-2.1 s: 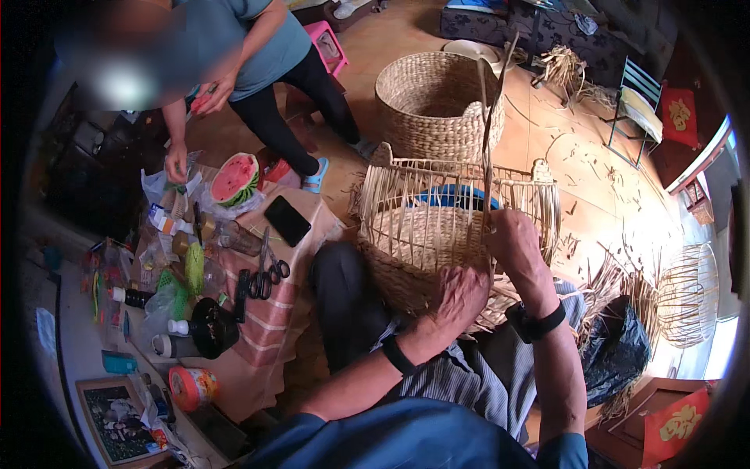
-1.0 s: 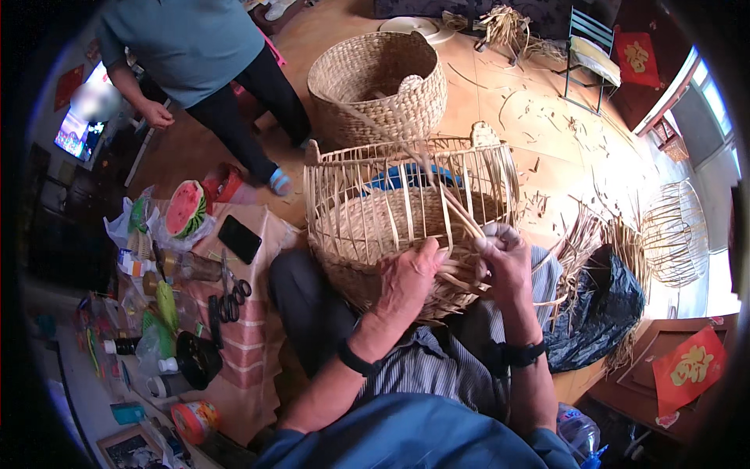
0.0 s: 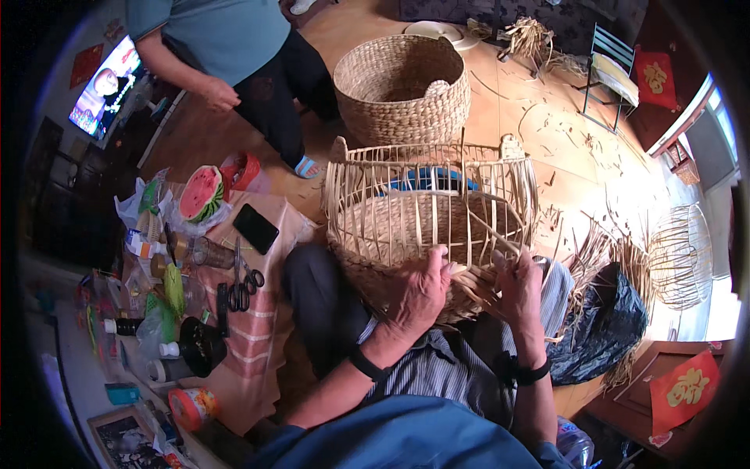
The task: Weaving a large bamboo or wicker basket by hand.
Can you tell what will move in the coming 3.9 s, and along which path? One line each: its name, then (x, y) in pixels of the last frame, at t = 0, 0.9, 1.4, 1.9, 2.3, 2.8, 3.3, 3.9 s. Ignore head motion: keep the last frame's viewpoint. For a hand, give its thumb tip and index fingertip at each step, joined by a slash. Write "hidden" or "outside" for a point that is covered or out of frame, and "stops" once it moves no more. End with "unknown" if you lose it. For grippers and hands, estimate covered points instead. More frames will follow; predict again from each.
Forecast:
left hand: (449, 265)/(444, 254) (401, 240)/(393, 248) (405, 270)/(416, 260) (414, 268)/(420, 261) (411, 278)/(419, 266) (412, 302)/(424, 264) (418, 282)/(420, 263) (417, 270)/(416, 266)
right hand: (501, 253)/(503, 254) (444, 252)/(441, 269) (475, 267)/(468, 288) (492, 311)/(494, 294) (441, 323)/(445, 316) (453, 309)/(456, 298) (474, 271)/(471, 266) (431, 282)/(443, 267)

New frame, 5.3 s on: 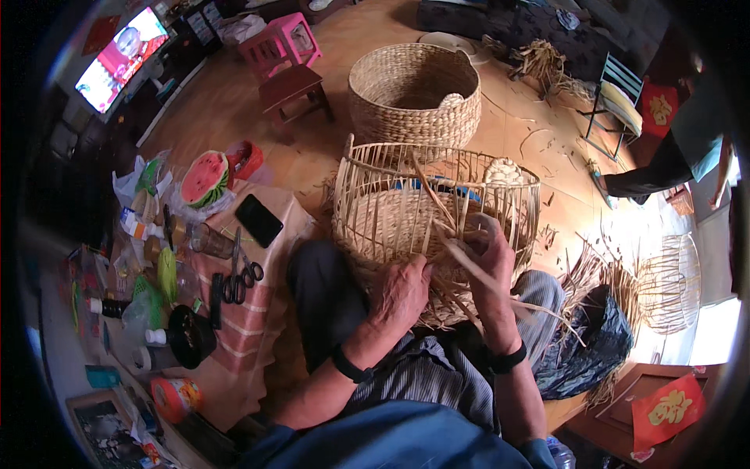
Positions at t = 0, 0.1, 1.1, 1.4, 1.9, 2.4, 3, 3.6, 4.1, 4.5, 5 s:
left hand: (429, 268)/(420, 272) (432, 270)/(421, 273) (418, 282)/(436, 269) (419, 281)/(435, 270) (435, 277)/(441, 269) (438, 276)/(445, 268) (435, 278)/(440, 272) (438, 295)/(443, 274) (438, 282)/(435, 274) stops
right hand: (456, 243)/(469, 222) (458, 244)/(473, 226) (457, 281)/(477, 258) (480, 296)/(486, 284) (514, 275)/(504, 284) (568, 308)/(555, 303) (430, 305)/(421, 321) (479, 299)/(466, 315) (466, 283)/(472, 274) (461, 246)/(460, 251) (453, 245)/(464, 244)

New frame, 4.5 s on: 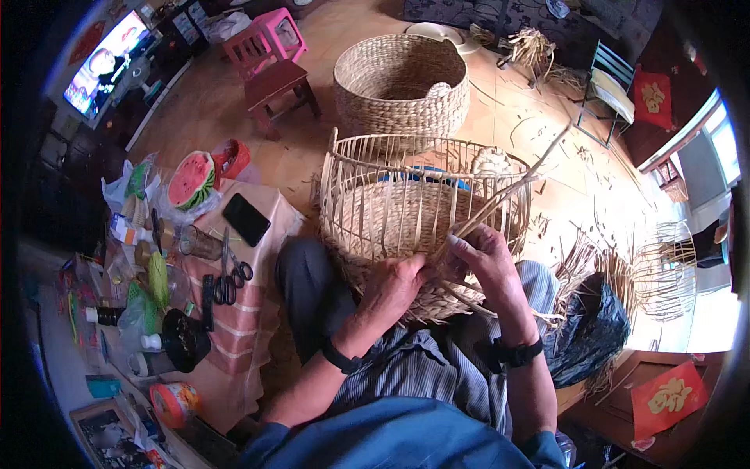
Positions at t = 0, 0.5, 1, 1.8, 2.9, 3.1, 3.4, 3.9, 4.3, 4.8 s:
unfinished wicker basket: (424, 220) (419, 222) (421, 221) (427, 222) (450, 223) (456, 221) (457, 218) (451, 217) stops
bundle of dried straw: (577, 264) (577, 264) (577, 264) (577, 264) (577, 264) (577, 264) (577, 264) (577, 264) (577, 289) (578, 294)
left hand: (427, 271)/(421, 269) (430, 271)/(423, 269) (431, 268)/(427, 267) (412, 279)/(425, 267) (413, 263)/(419, 249) (412, 263)/(420, 251) (403, 265)/(409, 253) (394, 260)/(397, 250) stops
right hand: (450, 238)/(449, 244) (442, 238)/(453, 236) (452, 243)/(450, 229) (470, 286)/(477, 277) (579, 341)/(560, 349) (568, 348)/(560, 350) (501, 336)/(503, 335) (523, 330)/(523, 321) (490, 325)/(499, 308) (532, 350)/(535, 346)

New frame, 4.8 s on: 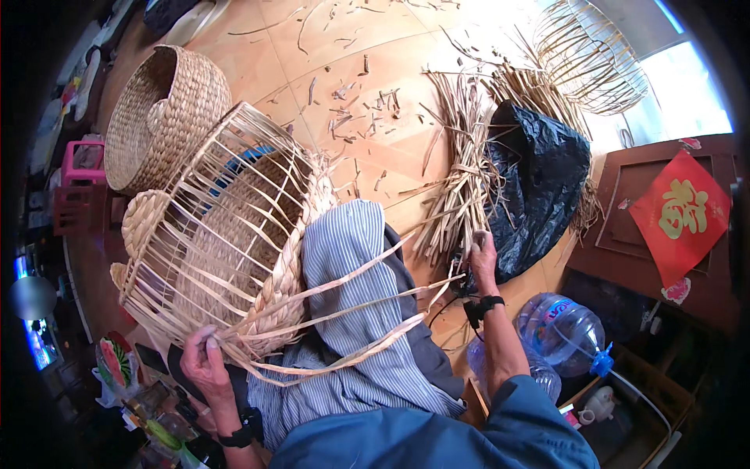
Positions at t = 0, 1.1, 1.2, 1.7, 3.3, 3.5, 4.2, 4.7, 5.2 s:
unfinished wicker basket: (225, 234) (190, 288) (190, 287) (188, 293) (191, 295) (192, 293) (196, 287) (189, 294) (189, 299)
bundle of dried straw: (466, 170) (390, 207) stops
left hand: (208, 341)/(207, 328) (216, 344)/(209, 335) (223, 337)/(215, 329) (228, 325)/(221, 311) (233, 328)/(234, 317) (235, 327)/(237, 317) (252, 328)/(239, 319) (255, 334)/(222, 317) (267, 330)/(244, 308)
right hand: (477, 240)/(477, 234) (433, 297)/(430, 279) (310, 337)/(295, 330) (245, 322)/(246, 310) (280, 365)/(289, 350) (288, 369)/(298, 360) (258, 345)/(255, 325) (227, 304)/(230, 294) (234, 336)/(213, 330)

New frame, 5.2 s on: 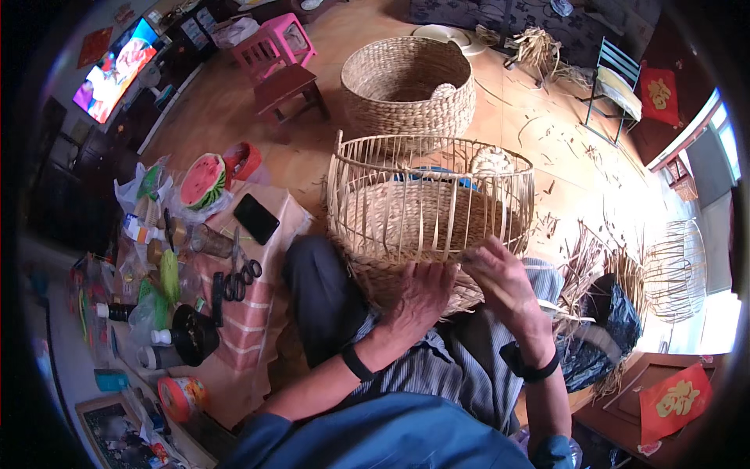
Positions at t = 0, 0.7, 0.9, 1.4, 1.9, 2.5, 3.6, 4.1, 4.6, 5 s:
unfinished wicker basket: (428, 223) (434, 219) (437, 215) (437, 215) (459, 219) (452, 215) (456, 213) (452, 214) (450, 215) (443, 217)
single straw strand: hidden hidden hidden hidden hidden hidden hidden (576, 323) (639, 336) (525, 296)
left hand: (441, 294)/(448, 266) (434, 288)/(443, 267) (435, 299)/(440, 270) (430, 283)/(442, 263) (424, 264)/(418, 257) (416, 263)/(408, 253) (409, 262)/(404, 255) (420, 261)/(412, 254) (424, 266)/(424, 258) (445, 275)/(449, 261)
right hand: (471, 274)/(463, 258) (458, 270)/(466, 263) (466, 273)/(472, 263) (470, 280)/(476, 279) (488, 317)/(484, 339) (596, 310)/(571, 327) (532, 339)/(532, 335) (586, 351)/(586, 341) (651, 335)/(653, 334) (517, 300)/(512, 290)

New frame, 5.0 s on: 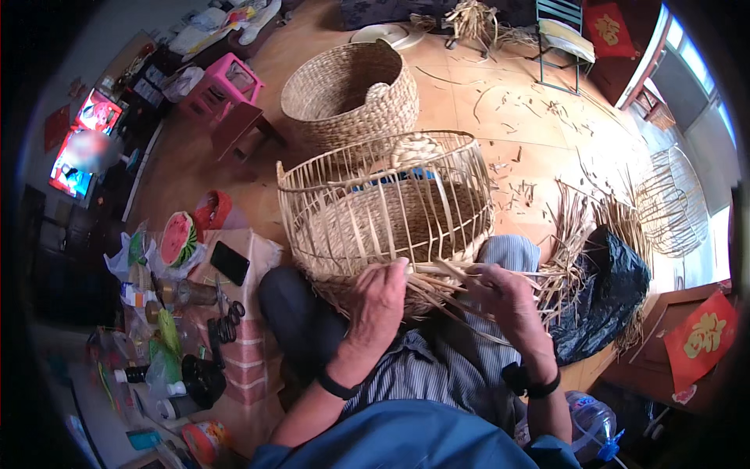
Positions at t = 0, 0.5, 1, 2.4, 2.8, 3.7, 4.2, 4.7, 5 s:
unfinished wicker basket: (387, 220) (380, 224) (384, 219) (379, 231) (375, 228) (381, 228) (368, 227) (375, 218) (376, 218)
single straw strand: (492, 279) (473, 277) (481, 280) hidden hidden hidden hidden hidden hidden
left hand: (403, 277)/(403, 263) (402, 270)/(406, 262) (407, 276)/(409, 266) (387, 271)/(392, 261) (392, 272)/(396, 262) (397, 283)/(392, 269) (406, 278)/(403, 272) (419, 269)/(419, 262) (421, 272)/(419, 271)
right hand: (485, 286)/(478, 276) (445, 275)/(449, 266) (448, 277)/(459, 274) (415, 308)/(436, 285) (414, 317)/(422, 309) (444, 286)/(444, 268) (412, 205)/(416, 211) (414, 206)/(423, 210) (429, 215)/(424, 203)

